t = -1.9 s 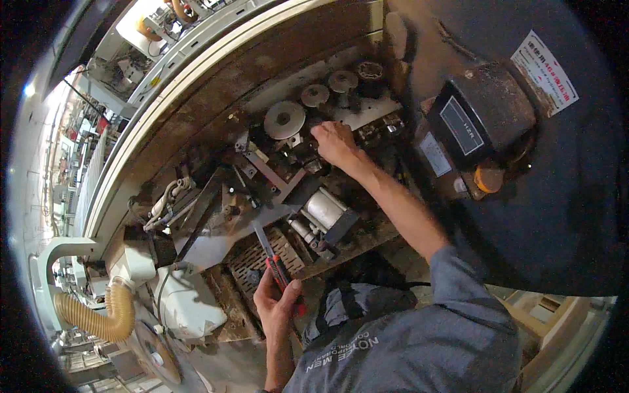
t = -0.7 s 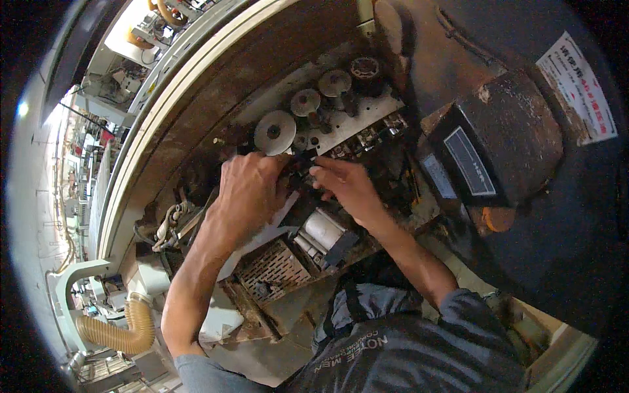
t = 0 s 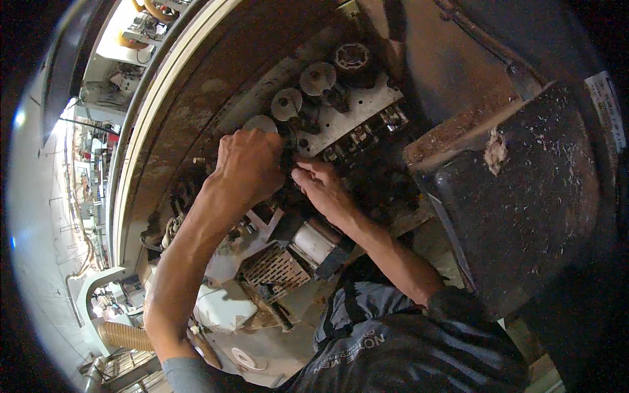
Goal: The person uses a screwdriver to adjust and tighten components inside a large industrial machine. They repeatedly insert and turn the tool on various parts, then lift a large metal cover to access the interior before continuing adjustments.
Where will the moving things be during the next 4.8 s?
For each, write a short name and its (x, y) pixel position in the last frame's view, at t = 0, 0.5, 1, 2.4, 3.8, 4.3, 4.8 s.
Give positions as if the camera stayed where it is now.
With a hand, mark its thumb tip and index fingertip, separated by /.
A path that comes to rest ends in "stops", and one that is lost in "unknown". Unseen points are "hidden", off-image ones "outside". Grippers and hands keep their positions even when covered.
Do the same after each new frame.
right hand: (294, 173)/(292, 167) (284, 174)/(284, 168) (285, 171)/(283, 160) (287, 172)/(280, 162) (301, 176)/(299, 157) (290, 179)/(295, 161) (290, 177)/(287, 159)

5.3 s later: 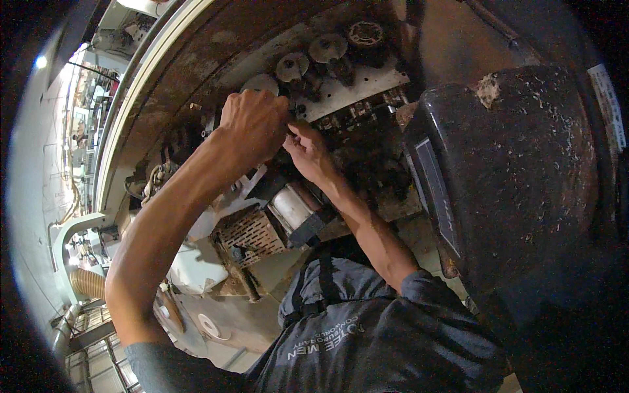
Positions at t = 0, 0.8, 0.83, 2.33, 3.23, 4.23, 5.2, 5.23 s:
red and black utility knife: hidden hidden hidden (245, 188) hidden (209, 129) (206, 153) (208, 150)
left hand: (272, 126)/(268, 121) (273, 129)/(272, 122) (273, 130)/(272, 122) (227, 212)/(237, 182) (262, 109)/(258, 103) (202, 150)/(202, 129) (195, 174)/(198, 151) (197, 173)/(201, 149)
right hand: (285, 137)/(280, 121) (285, 135)/(279, 121) (284, 134)/(278, 121) (377, 187)/(377, 181) (312, 154)/(310, 147) (301, 122)/(303, 114) (378, 180)/(381, 176) (387, 194)/(388, 190)

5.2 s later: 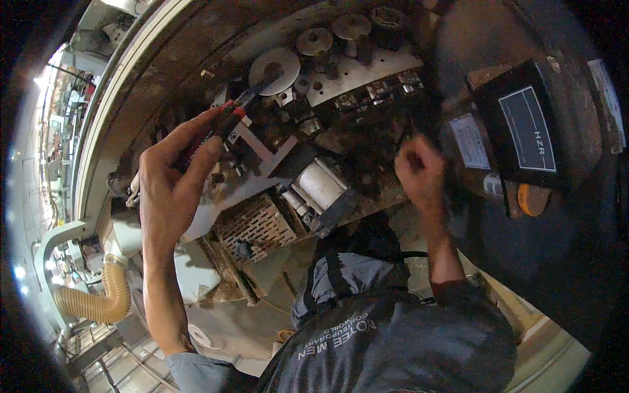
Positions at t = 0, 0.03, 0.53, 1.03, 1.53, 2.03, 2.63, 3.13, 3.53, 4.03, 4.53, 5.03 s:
red and black utility knife: (226, 118) (230, 114) hidden hidden hidden hidden hidden hidden hidden (314, 180) (316, 262) (268, 164)
left hand: (213, 142)/(214, 117) (216, 140)/(218, 115) (273, 101)/(275, 86) (291, 96)/(287, 81) (299, 91)/(294, 80) (294, 96)/(289, 86) (295, 96)/(293, 88) (302, 95)/(299, 89) (291, 93)/(295, 81) (306, 223)/(312, 175) (304, 283)/(312, 256) (266, 195)/(267, 155)
right hand: (399, 156)/(401, 153) (403, 172)/(404, 168) (348, 118)/(337, 109) (306, 104)/(300, 108) (296, 105)/(300, 110) (296, 106)/(294, 105) (297, 106)/(290, 98) (296, 106)/(288, 97) (297, 102)/(293, 93) (358, 151)/(353, 151) (414, 169)/(406, 168) (383, 152)/(375, 143)

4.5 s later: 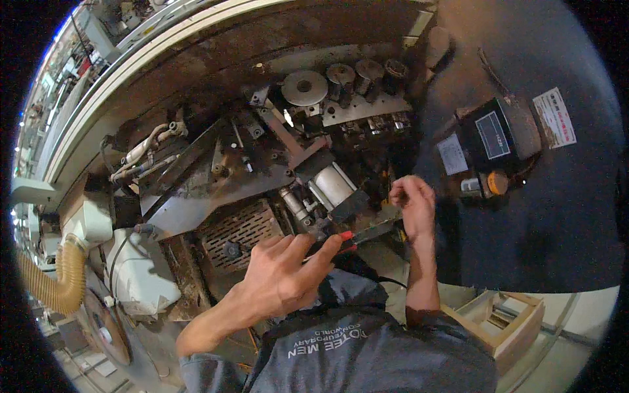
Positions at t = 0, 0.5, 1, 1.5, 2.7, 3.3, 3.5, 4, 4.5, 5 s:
red and black utility knife: (336, 243) (311, 150) hidden hidden hidden hidden hidden hidden (346, 160) (332, 137)
left hand: (318, 268)/(337, 234) (303, 176)/(313, 142) (311, 110)/(314, 103) (323, 120)/(316, 111) (322, 117)/(317, 111) (323, 116)/(319, 112) (322, 116)/(318, 112) (318, 116)/(317, 109) (329, 189)/(351, 157) (318, 160)/(332, 133)
right hand: (400, 186)/(394, 185) (380, 168)/(371, 163) (330, 122)/(318, 117) (314, 126)/(309, 127) (313, 123)/(302, 119) (319, 118)/(304, 121) (325, 117)/(307, 121) (308, 123)/(302, 118) (359, 154)/(354, 156) (372, 166)/(358, 163)

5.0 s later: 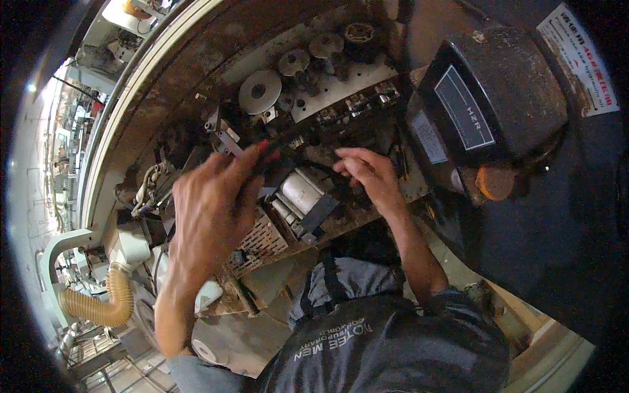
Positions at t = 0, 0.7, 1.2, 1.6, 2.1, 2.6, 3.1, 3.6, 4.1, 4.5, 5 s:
red and black utility knife: (263, 155) hidden hidden hidden hidden hidden hidden (194, 57) (214, 234) (222, 235) (223, 235)
left hand: (254, 184)/(260, 152) (280, 114)/(269, 107) (278, 118)/(270, 111) (278, 122)/(273, 114) (278, 122)/(272, 113) (277, 116)/(271, 106) (290, 105)/(288, 100) (195, 79)/(195, 57) (214, 246)/(205, 229) (222, 249)/(218, 229) (222, 247)/(222, 230)
right hand: (349, 159)/(340, 155) (288, 124)/(284, 129) (281, 125)/(283, 132) (280, 124)/(282, 131) (288, 120)/(285, 121) (283, 126)/(283, 135) (283, 126)/(278, 125) (319, 108)/(310, 100) (314, 131)/(313, 124) (273, 121)/(260, 118) (288, 126)/(273, 123)

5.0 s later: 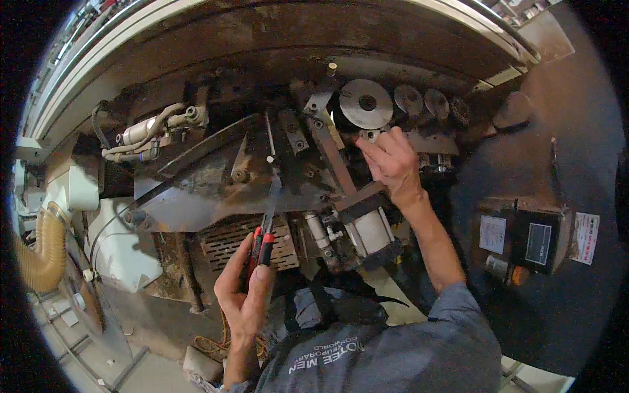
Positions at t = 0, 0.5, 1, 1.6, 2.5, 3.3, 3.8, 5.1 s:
red and black utility knife: (261, 247) (269, 249) (368, 287) (412, 197) (456, 40) (464, 46) (453, 35) hidden
left hand: (266, 266)/(251, 235) (276, 270)/(252, 232) (348, 314)/(345, 285) (198, 193)/(203, 183) (196, 198)/(200, 191) (225, 204)/(231, 181) (213, 195)/(218, 183) (228, 219)/(229, 210)
right hand: (370, 151)/(363, 141) (404, 184)/(407, 168) (350, 310)/(328, 282) (425, 34)/(426, 6) (433, 27)/(440, 12) (433, 31)/(450, 21) (426, 24)/(439, 12) (455, 18)/(468, 9)

